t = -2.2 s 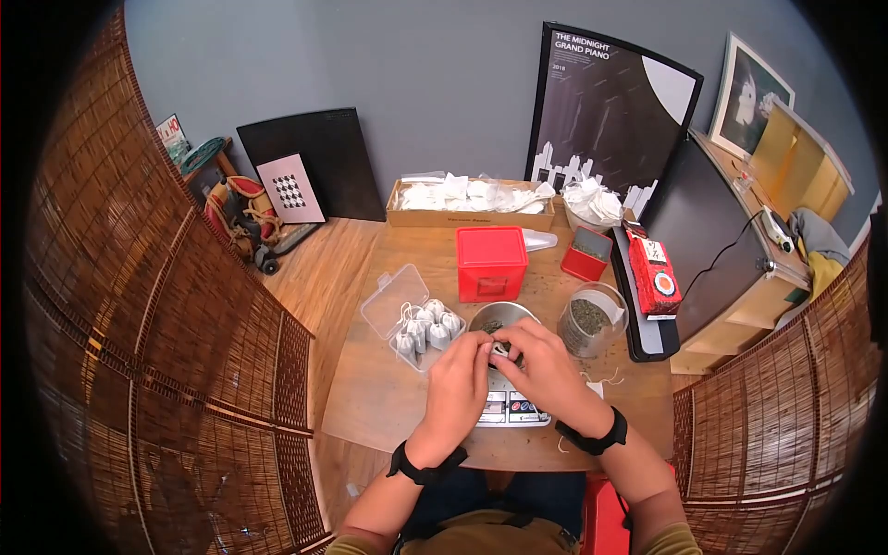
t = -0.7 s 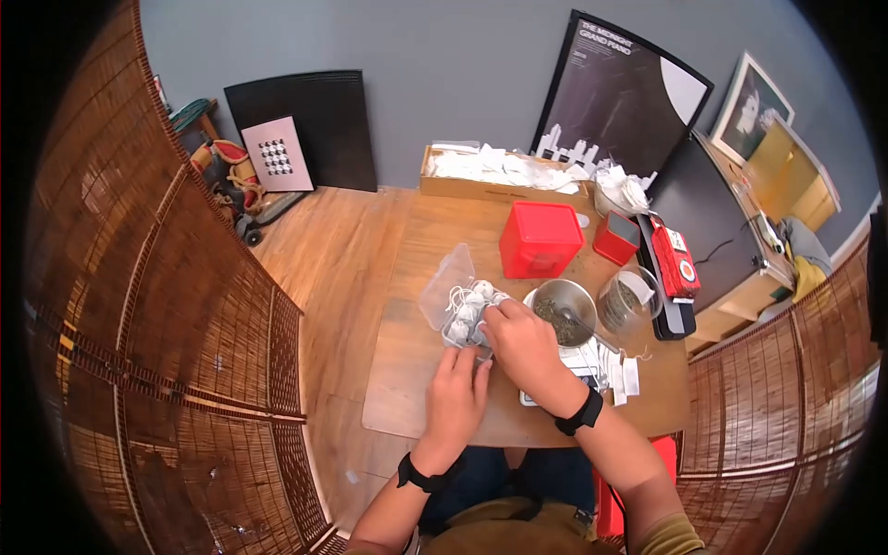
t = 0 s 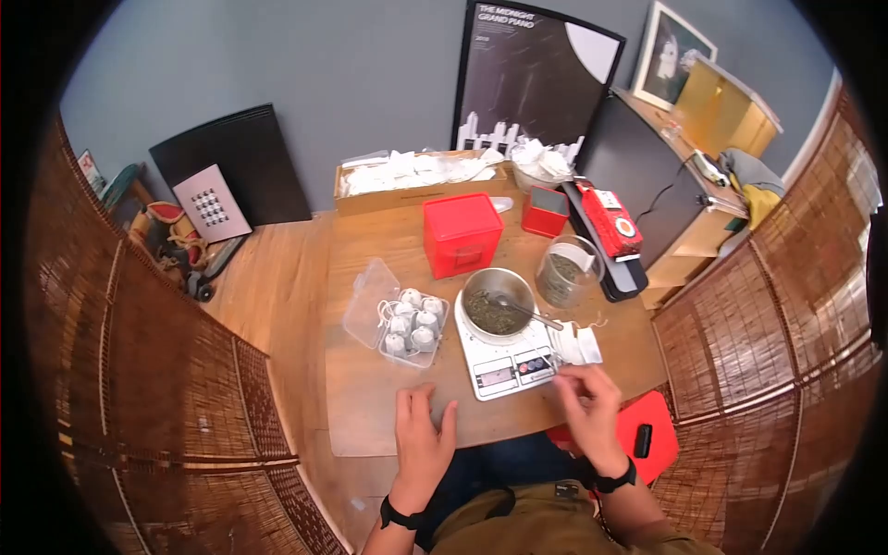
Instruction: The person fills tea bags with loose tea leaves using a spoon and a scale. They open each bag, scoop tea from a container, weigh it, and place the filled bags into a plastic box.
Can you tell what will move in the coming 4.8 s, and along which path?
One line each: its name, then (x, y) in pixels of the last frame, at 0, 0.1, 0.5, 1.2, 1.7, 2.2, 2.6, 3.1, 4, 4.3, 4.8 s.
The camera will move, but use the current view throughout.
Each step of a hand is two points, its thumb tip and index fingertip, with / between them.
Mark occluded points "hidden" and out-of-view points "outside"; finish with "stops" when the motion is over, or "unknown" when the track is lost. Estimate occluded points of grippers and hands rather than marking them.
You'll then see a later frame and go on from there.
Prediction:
white drawstring tea bag: (588, 345) (588, 345) (594, 343) (604, 371) (549, 396) (531, 376) (532, 378) (527, 378) (527, 369) (526, 369) (480, 340)
left hand: (450, 405)/(435, 387) (442, 393)/(426, 375) (448, 358)/(424, 332) (562, 402)/(562, 376) (530, 406)/(535, 395) (526, 408)/(527, 387) (522, 404)/(528, 390) (517, 392)/(520, 382) (519, 394)/(512, 384) (516, 381)/(513, 371) (463, 356)/(459, 346)
right hand: (558, 380)/(562, 374) (580, 373)/(583, 369) (605, 367)/(608, 358) (616, 381)/(616, 373) (562, 402)/(563, 386) (528, 409)/(534, 390) (530, 403)/(534, 394) (533, 400)/(542, 392) (535, 396)/(540, 387) (549, 381)/(549, 366) (551, 329)/(542, 309)

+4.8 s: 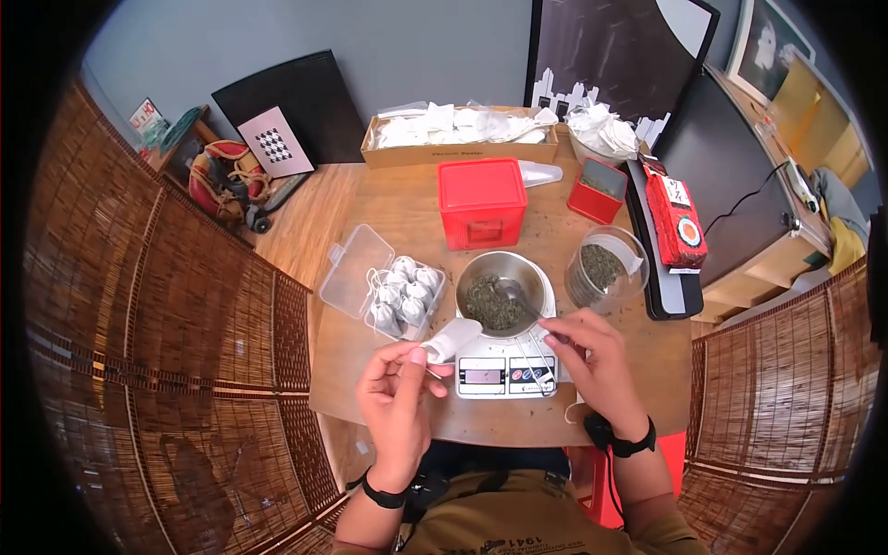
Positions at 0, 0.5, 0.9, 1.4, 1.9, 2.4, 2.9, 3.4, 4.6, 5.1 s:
metal spoon: (529, 308) (619, 273) (627, 259) (629, 273) (617, 282) (611, 286) (621, 285) (575, 279) (541, 281) (534, 298)
white drawstring tea bag: (451, 340) (450, 327) (463, 332) (470, 335) (465, 334) (462, 331) (473, 315) (498, 307) (492, 311) (489, 304)
left hand: (420, 356)/(422, 343) (413, 344)/(413, 334) (426, 346)/(428, 337) (432, 348)/(433, 338) (429, 349)/(429, 339) (426, 347)/(427, 335) (453, 312)/(455, 302) (489, 292)/(491, 284) (477, 290)/(484, 283) (474, 292)/(474, 279)
right hand: (551, 345)/(544, 318) (641, 304)/(641, 291) (649, 280)/(651, 270) (653, 277)/(653, 275) (640, 281)/(633, 280) (635, 284)/(628, 283) (658, 285)/(651, 282) (629, 269)/(618, 268) (584, 295)/(579, 283) (578, 319)/(573, 302)

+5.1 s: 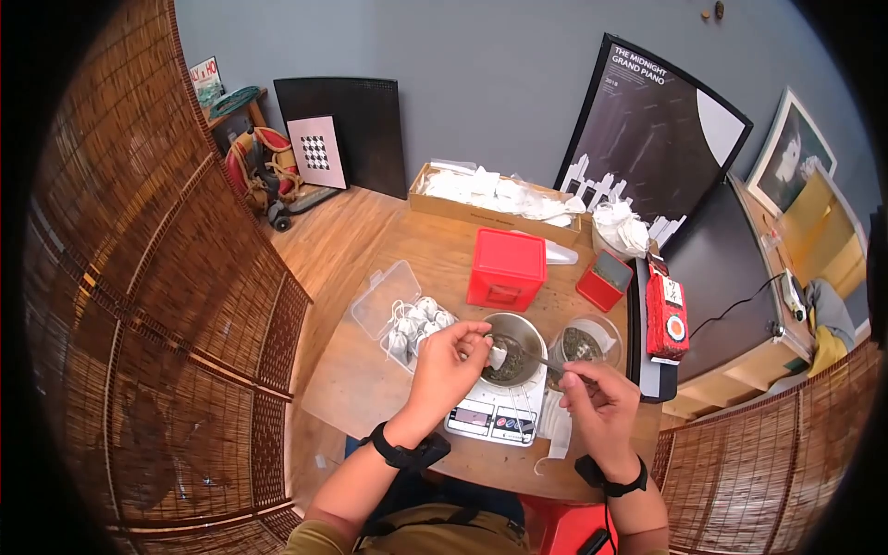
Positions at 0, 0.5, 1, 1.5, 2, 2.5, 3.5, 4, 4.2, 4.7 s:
metal spoon: (536, 358) (544, 354) (532, 371) (550, 362) (557, 345) (553, 351) (528, 369) (558, 362) (565, 354) (550, 349)
left hand: (486, 342)/(488, 332) (489, 339)/(489, 326) (490, 339)/(488, 324) (497, 342)/(496, 338) (495, 337)/(497, 335) (492, 336)/(496, 333) (482, 328)/(482, 311) (500, 341)/(495, 329) stops
right hand: (570, 380)/(568, 366) (567, 367)/(565, 362) (554, 373)/(549, 370) (586, 363)/(581, 361) (592, 346)/(587, 342) (575, 370)/(575, 360) (552, 375)/(545, 370) (593, 370)/(586, 366) (603, 362)/(596, 358) (577, 363)/(573, 352)

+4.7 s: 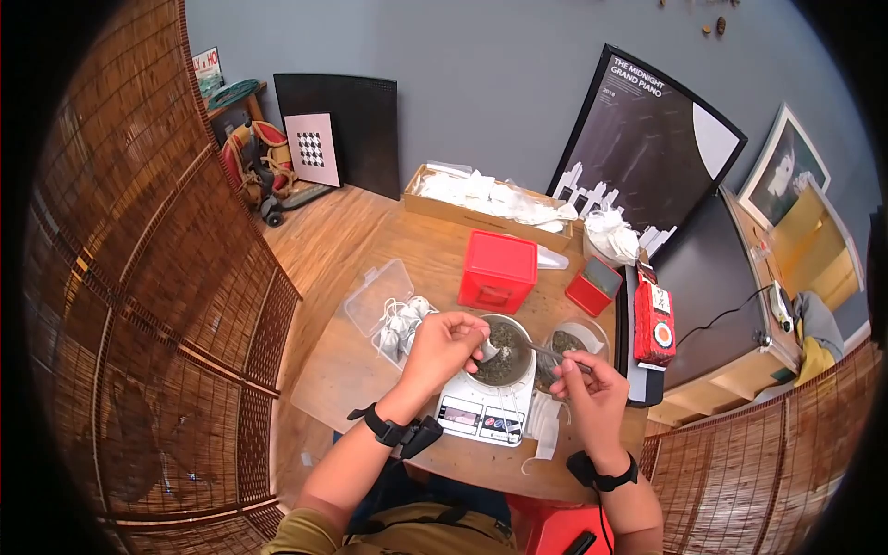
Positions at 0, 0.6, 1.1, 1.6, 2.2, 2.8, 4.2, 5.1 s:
metal spoon: (540, 350) (534, 359) (516, 370) (512, 372) (548, 365) (540, 350) (520, 361) (520, 361)
white drawstring tea bag: (487, 348) (488, 343) (486, 342) (484, 335) (496, 356) (493, 358) (499, 363) (411, 448)
left hand: (487, 331)/(488, 330) (482, 330)/(485, 328) (479, 331)/(482, 325) (478, 323)/(481, 315) (494, 341)/(494, 339) (491, 339)/(492, 339) (494, 364)/(496, 343) (411, 456)/(410, 433)
right hand: (566, 364)/(562, 354) (560, 373)/(559, 367) (542, 375)/(535, 372) (544, 377)/(537, 375) (586, 373)/(580, 369) (573, 368)/(570, 357) (562, 415)/(568, 402) (412, 459)/(411, 443)

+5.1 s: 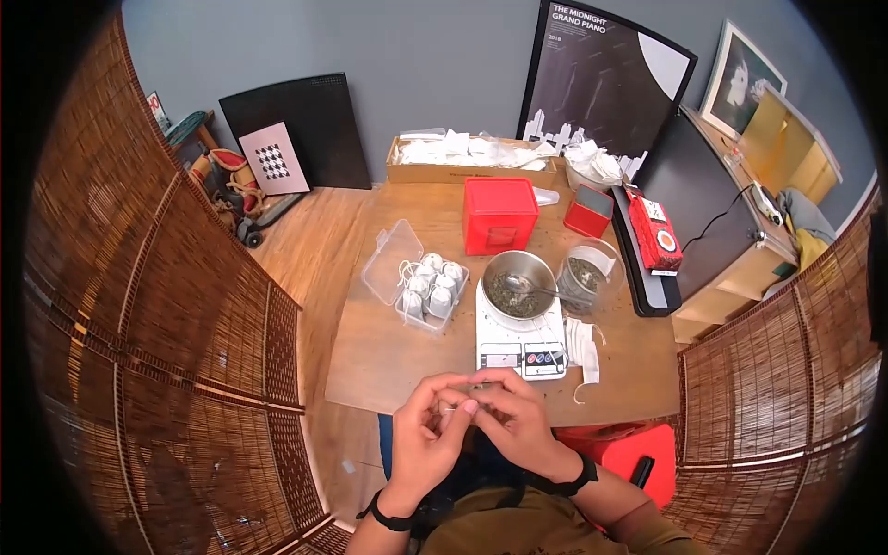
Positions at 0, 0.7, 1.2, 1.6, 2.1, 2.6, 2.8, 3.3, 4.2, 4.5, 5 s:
metal spoon: (534, 289) (534, 289) (534, 289) (534, 289) (534, 289) (558, 291) (549, 331) (427, 345) (502, 343) (501, 346) (493, 331)
steel cup with wire handle: (519, 286) (519, 286) (519, 286) (519, 286) (519, 286) (519, 286) (519, 286) (519, 285) (626, 249) (627, 250) (605, 258)
white drawstring tea bag: (469, 400) (425, 341) (435, 312) stops
left hand: (473, 406)/(466, 382) (439, 450)/(413, 418) (467, 453)/(447, 420) (484, 474)/(461, 445) (512, 430)/(498, 402) (547, 389)/(541, 363) (555, 371)/(560, 357) (456, 339)/(470, 375) (517, 376)/(484, 378) (512, 383)/(484, 369) (510, 379)/(477, 362)
right hand: (472, 413)/(467, 394) (445, 352)/(435, 339) (446, 298)/(437, 296) (453, 315)/(439, 308) (587, 363)/(596, 345) (590, 320)/(590, 311) (586, 357)/(585, 347) (562, 357)/(559, 346) (646, 307)/(641, 307) (641, 312)/(642, 307) (624, 327)/(615, 320)

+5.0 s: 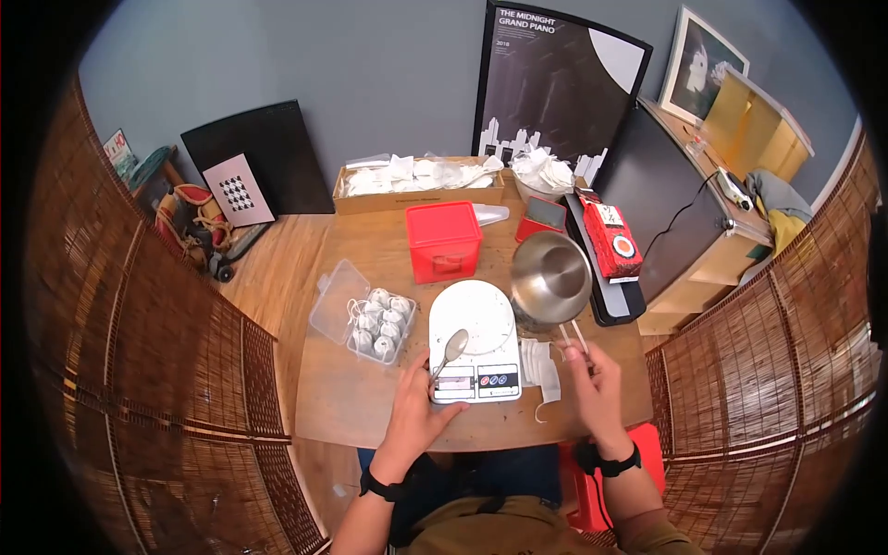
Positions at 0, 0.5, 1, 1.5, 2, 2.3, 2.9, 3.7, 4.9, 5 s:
metal spoon: (447, 358) (430, 362) (409, 379) (475, 397) (488, 419) (511, 444) (605, 413) (569, 354) stops
steel cup with wire handle: (551, 277) (482, 305) stops
white drawstring tea bag: (362, 340) (362, 340) (362, 340) (362, 340) (362, 340) (362, 340) (362, 340) (361, 339) (529, 398) (531, 398)
left hand: (466, 406)/(429, 393) (462, 403)/(428, 372) (436, 398)/(415, 416) (493, 424)/(486, 419) (494, 441)/(477, 466) (499, 446)/(480, 473) (518, 448)/(530, 459) (363, 337)/(355, 333) (528, 406)/(528, 396) (530, 407)/(530, 397)
right hand: (573, 349)/(564, 342) (497, 367)/(484, 368) (481, 371)/(469, 366) (559, 394)/(566, 389) (563, 400)/(570, 393) (514, 466)/(512, 446) (598, 424)/(580, 428) (577, 377)/(574, 366) (544, 404)/(547, 390) (546, 404)/(550, 390)

